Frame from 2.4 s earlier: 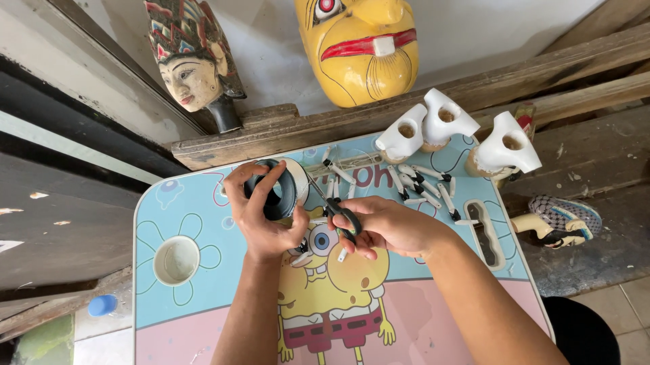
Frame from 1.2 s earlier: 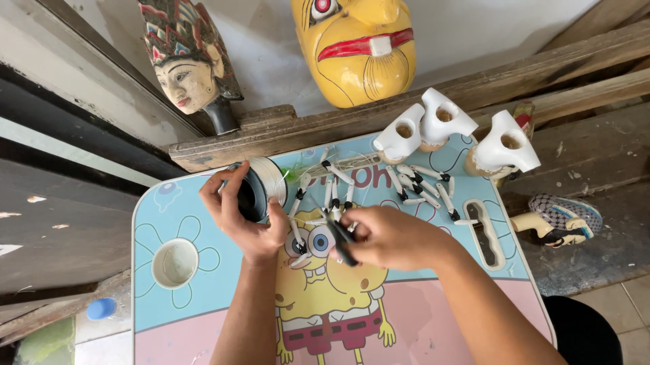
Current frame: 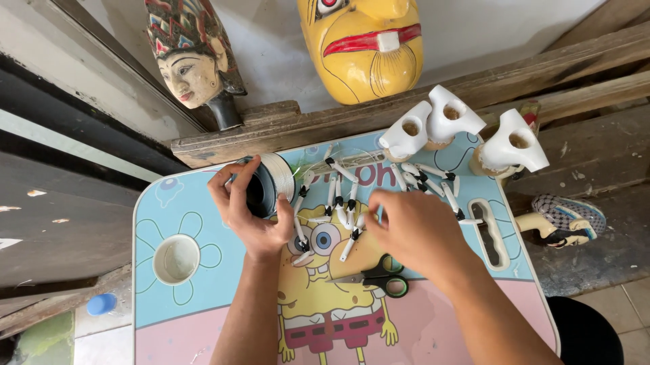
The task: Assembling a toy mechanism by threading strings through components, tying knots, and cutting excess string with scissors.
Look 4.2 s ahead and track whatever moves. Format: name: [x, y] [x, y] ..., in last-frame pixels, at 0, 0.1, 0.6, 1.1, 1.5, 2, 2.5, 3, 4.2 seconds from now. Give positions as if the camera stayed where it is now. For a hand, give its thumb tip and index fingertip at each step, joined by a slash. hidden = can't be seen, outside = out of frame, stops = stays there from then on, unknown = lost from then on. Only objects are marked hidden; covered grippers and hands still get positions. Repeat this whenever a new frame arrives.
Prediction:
black spool of white string: [267, 186] [267, 185] [270, 185] [256, 184] [230, 219] [229, 243] stops
left hand: [284, 196]/[256, 160] [284, 196]/[256, 160] [287, 197]/[259, 160] [264, 197]/[249, 154] [241, 234]/[231, 203] [277, 244]/[241, 199] [332, 189]/[333, 178] [328, 187]/[330, 173] [329, 180]/[331, 177]
right hand: [370, 221]/[377, 223] [367, 204]/[374, 204] [380, 227]/[378, 204] [378, 229]/[378, 208] [384, 223]/[379, 210] [383, 224]/[380, 211] [379, 229]/[379, 212] [375, 212]/[379, 209] [353, 179]/[353, 177]

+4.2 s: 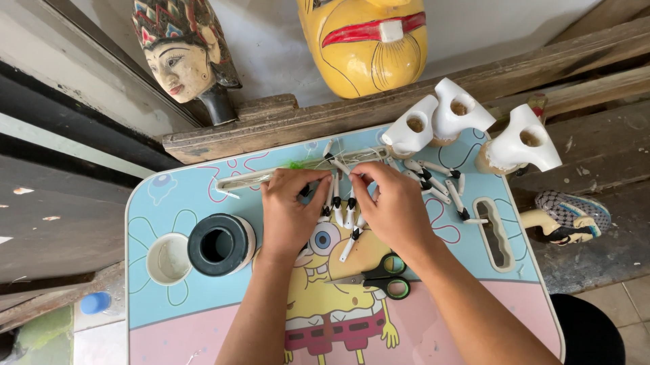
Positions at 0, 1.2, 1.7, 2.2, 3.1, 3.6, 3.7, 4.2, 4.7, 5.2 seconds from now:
folded white jointed puppet arm: [333, 197] [324, 189] [314, 187] [310, 185] [310, 187] [309, 187] stops
long white jointed puppet arm: [294, 216] [294, 216] [294, 216] [294, 216] [320, 224] [313, 224] stops
left hand: [327, 178]/[329, 174] [304, 179]/[309, 181] [298, 176]/[303, 177] [294, 174]/[300, 174] [293, 173]/[299, 173] stops
right hand: [352, 176]/[352, 174] [348, 175]/[344, 171] [361, 177]/[351, 172] [334, 214]/[331, 214] [347, 216]/[348, 218] [371, 187]/[357, 186] [375, 191]/[362, 184] [379, 190]/[374, 177] [380, 181]/[384, 179] [380, 203]/[374, 199]

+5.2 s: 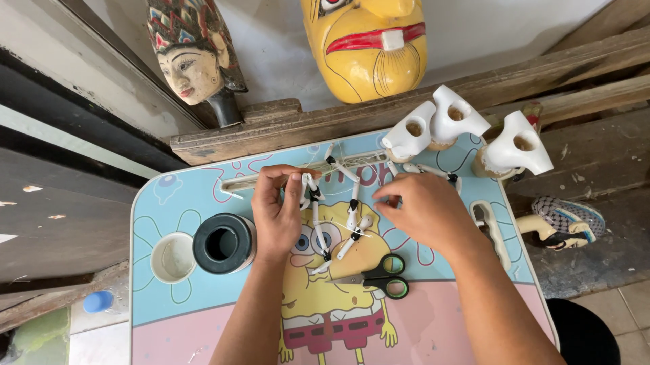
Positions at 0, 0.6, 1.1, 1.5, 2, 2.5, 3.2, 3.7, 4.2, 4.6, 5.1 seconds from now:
piece of white string: hidden hidden hidden hidden [347, 190] [348, 188] [340, 173] [338, 173] [346, 172] [344, 179] [344, 183]
right hand: [381, 204]/[376, 200] [381, 206]/[381, 208] [380, 221]/[365, 226] [380, 212]/[368, 217] [356, 189]/[347, 176] [374, 193]/[375, 195] [368, 178]/[354, 180] [365, 180]/[351, 186] [371, 180]/[360, 190] [367, 181]/[358, 192] [367, 183]/[360, 196]

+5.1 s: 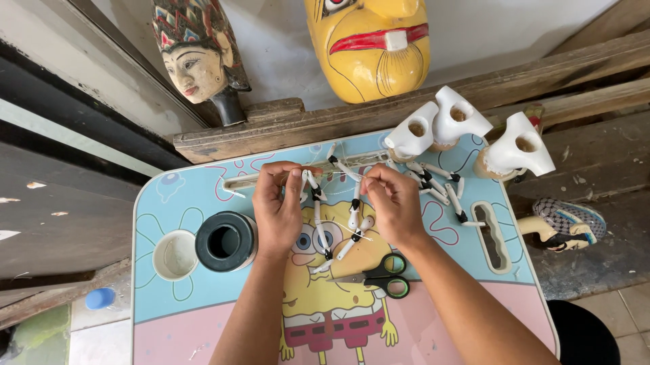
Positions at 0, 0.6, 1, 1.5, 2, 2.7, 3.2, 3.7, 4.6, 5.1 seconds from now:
piece of white string: [345, 182] [344, 180] [345, 180] [344, 179] [333, 179] [331, 179] [331, 179] [330, 181] [342, 176] [340, 178]
left hand: [295, 171]/[301, 169] [294, 170]/[299, 169] [295, 171]/[300, 168] [296, 170]/[301, 169] [304, 171]/[309, 168] [308, 173]/[313, 171] [309, 177]/[312, 174] [314, 179]/[316, 176] [305, 172]/[310, 167] [295, 170]/[301, 167]
right hand: [368, 183]/[361, 196] [368, 184]/[361, 198] [371, 182]/[365, 196] [368, 184]/[361, 198] [356, 187]/[344, 192] [345, 186]/[333, 172] [339, 185]/[333, 175] [341, 186]/[335, 180] [367, 173]/[360, 169] [360, 176]/[358, 172]

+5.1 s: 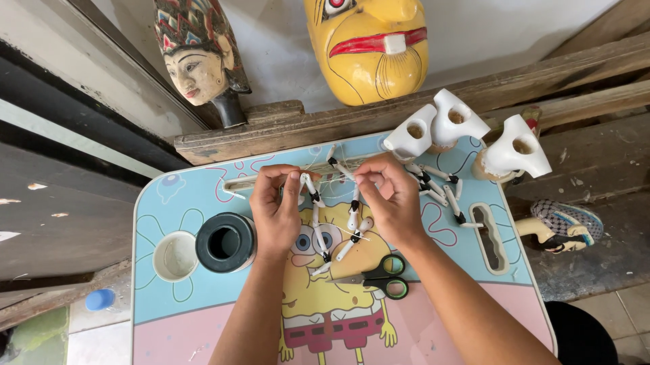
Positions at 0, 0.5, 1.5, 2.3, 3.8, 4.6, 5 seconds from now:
piece of white string: [339, 179] [341, 178] [342, 177] [338, 181] [330, 171] [324, 186] [328, 185]
right hand: [359, 178]/[357, 173] [372, 184]/[357, 190] [362, 173]/[355, 171] [356, 176]/[350, 175] [361, 189]/[362, 180] [339, 191]/[334, 155] [347, 180]/[341, 169]

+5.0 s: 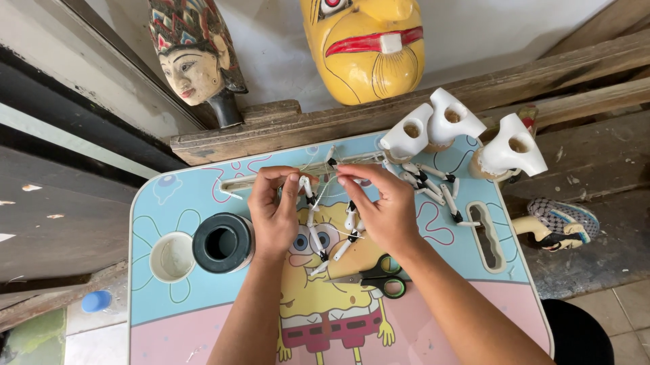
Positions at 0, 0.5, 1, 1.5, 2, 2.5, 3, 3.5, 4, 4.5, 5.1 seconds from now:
folded white jointed puppet arm: [306, 190] [307, 190] [305, 189] [305, 189] [302, 188] [299, 187] [294, 186] [289, 191] [288, 188] stops
left hand: [295, 174]/[300, 170] [297, 174]/[302, 170] [293, 174]/[298, 169] [295, 173]/[300, 169] [289, 172]/[293, 168] [280, 171]/[287, 168] [270, 173]/[275, 169] [271, 176]/[282, 179] stops
right hand: [344, 179]/[338, 169] [346, 176]/[338, 166] [354, 181]/[346, 166] [325, 210]/[323, 194] [329, 198]/[329, 182] [346, 184]/[341, 172] [359, 180]/[347, 172] [348, 190]/[340, 185] [356, 182]/[349, 177] [353, 186]/[347, 185] [354, 194]/[335, 187]

